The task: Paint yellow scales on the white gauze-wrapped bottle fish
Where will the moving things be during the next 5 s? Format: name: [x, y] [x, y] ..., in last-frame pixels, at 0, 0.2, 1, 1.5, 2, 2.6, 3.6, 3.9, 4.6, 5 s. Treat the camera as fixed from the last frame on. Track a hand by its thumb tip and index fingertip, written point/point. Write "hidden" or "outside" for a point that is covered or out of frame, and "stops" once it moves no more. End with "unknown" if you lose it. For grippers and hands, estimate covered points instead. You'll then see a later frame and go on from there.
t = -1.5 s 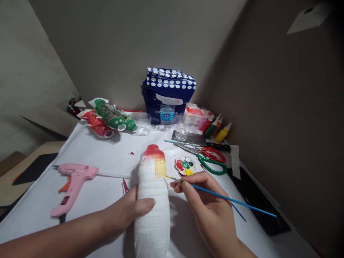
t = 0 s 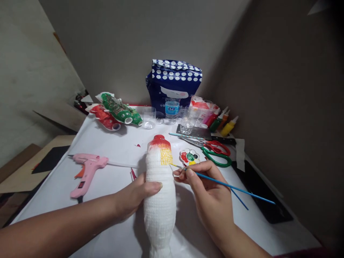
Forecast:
thin blue paintbrush: [220, 183] [220, 183] [224, 183] [221, 184] [222, 184] [252, 164] [230, 166] [223, 179] [216, 182] [216, 181]
left hand: [162, 185]/[176, 179] [163, 185]/[176, 178] [162, 185]/[174, 179] [162, 185]/[175, 179] [162, 186]/[176, 180] [160, 188]/[173, 181] stops
right hand: [188, 168]/[188, 174] [187, 169]/[188, 173] [187, 167]/[190, 174] [186, 169]/[187, 175] [185, 171]/[186, 175] [208, 155]/[210, 160] [202, 162]/[204, 166] [192, 169]/[195, 173] [186, 169]/[190, 174] [185, 168]/[189, 174]

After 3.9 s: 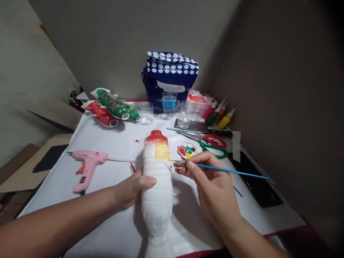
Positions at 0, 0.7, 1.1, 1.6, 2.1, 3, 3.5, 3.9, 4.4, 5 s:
thin blue paintbrush: [217, 168] [211, 171] [211, 171] [214, 172] [215, 173] [214, 173] [215, 174] [255, 160] [219, 156] [215, 158]
left hand: [157, 181]/[172, 174] [157, 183]/[173, 172] [157, 181]/[172, 172] [157, 183]/[176, 171] [156, 183]/[173, 171] [156, 183]/[174, 172] [154, 184]/[173, 172] [153, 195]/[173, 182] [156, 191]/[175, 178] [158, 190]/[173, 184]
right hand: [188, 161]/[191, 165] [182, 161]/[187, 166] [181, 160]/[186, 166] [184, 160]/[188, 166] [183, 161]/[186, 165] [182, 162]/[185, 168] [183, 164]/[187, 168] [210, 148]/[212, 151] [198, 155]/[200, 158] [198, 158]/[197, 159]

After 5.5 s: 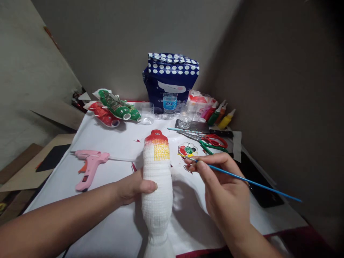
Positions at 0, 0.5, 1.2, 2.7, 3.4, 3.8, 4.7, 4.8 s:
thin blue paintbrush: [235, 176] [216, 179] [214, 177] [218, 177] [217, 176] [221, 174] [217, 155] [217, 155]
left hand: [156, 189]/[173, 178] [155, 189]/[179, 171] [155, 188]/[178, 171] [156, 190]/[179, 173] [156, 189]/[179, 172] [156, 189]/[176, 175] [157, 189]/[174, 180] [156, 189]/[173, 181]
right hand: [198, 163]/[201, 164] [186, 164]/[188, 169] [184, 164]/[186, 169] [184, 163]/[188, 169] [185, 164]/[188, 169] [190, 160]/[193, 165] [199, 157]/[199, 159] [199, 158]/[199, 159]

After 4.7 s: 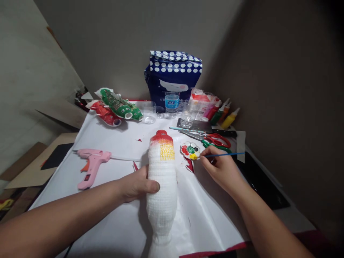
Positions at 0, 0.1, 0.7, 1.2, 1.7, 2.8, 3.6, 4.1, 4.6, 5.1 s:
thin blue paintbrush: [219, 155] [219, 155] [259, 177] [218, 177] [216, 176] [219, 176] [218, 177] [253, 156] [222, 158] [219, 159]
left hand: [158, 189]/[175, 180] [157, 189]/[175, 181] [157, 192]/[175, 182] [156, 192]/[177, 176] [157, 191]/[181, 172] [155, 191]/[180, 173] [155, 191]/[179, 175] [152, 188]/[174, 184] [156, 188]/[172, 180] [157, 188]/[172, 180]
right hand: [201, 157]/[202, 159] [201, 157]/[201, 159] [221, 159]/[223, 164] [190, 164]/[192, 169] [187, 162]/[192, 169] [188, 162]/[193, 169] [187, 164]/[191, 170] [212, 148]/[214, 152] [201, 156]/[202, 160] [200, 158]/[201, 161]

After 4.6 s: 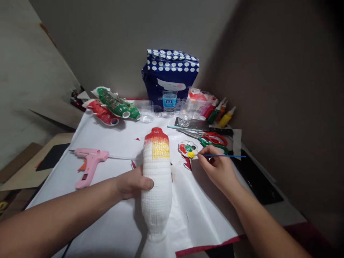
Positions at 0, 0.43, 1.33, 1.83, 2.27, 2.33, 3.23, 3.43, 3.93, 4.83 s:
thin blue paintbrush: [219, 156] [216, 156] [213, 173] [211, 172] [212, 173] [213, 173] [212, 172] [211, 173] [216, 174] [218, 154]
left hand: [154, 186]/[170, 178] [154, 185]/[170, 178] [151, 189]/[174, 180] [151, 188]/[179, 169] [152, 187]/[179, 171] [151, 188]/[178, 171] [152, 188]/[179, 170] [152, 188]/[179, 172] [151, 188]/[173, 179] [150, 184]/[172, 178]
right hand: [199, 154]/[200, 157] [198, 156]/[198, 159] [189, 161]/[191, 166] [187, 160]/[189, 165] [186, 160]/[191, 167] [187, 160]/[191, 167] [184, 161]/[189, 167] [185, 161]/[189, 167] [191, 161]/[193, 165] [199, 154]/[200, 157]

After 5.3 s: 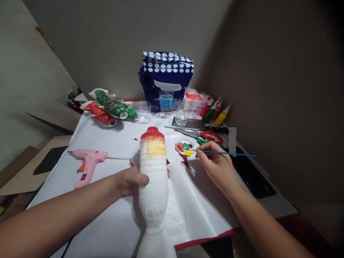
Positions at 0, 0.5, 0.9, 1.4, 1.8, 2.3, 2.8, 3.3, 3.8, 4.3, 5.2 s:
thin blue paintbrush: [222, 153] [201, 163] [199, 163] [199, 163] [202, 164] [201, 163] [201, 164] [200, 164] [202, 164] [208, 164] [233, 141]
left hand: [147, 182]/[168, 175] [145, 183]/[168, 169] [147, 182]/[171, 167] [146, 182]/[170, 166] [145, 183]/[170, 167] [146, 182]/[170, 167] [147, 182]/[172, 166] [146, 183]/[170, 166] [146, 182]/[171, 166] [145, 183]/[169, 169] [137, 188]/[167, 168]
right hand: [196, 150]/[198, 154] [182, 153]/[185, 159] [180, 154]/[184, 160] [180, 155]/[184, 161] [183, 153]/[186, 160] [180, 154]/[184, 160] [180, 156]/[184, 161] [180, 155]/[183, 161] [180, 155]/[185, 161] [185, 154]/[189, 160] [206, 135]/[208, 137]

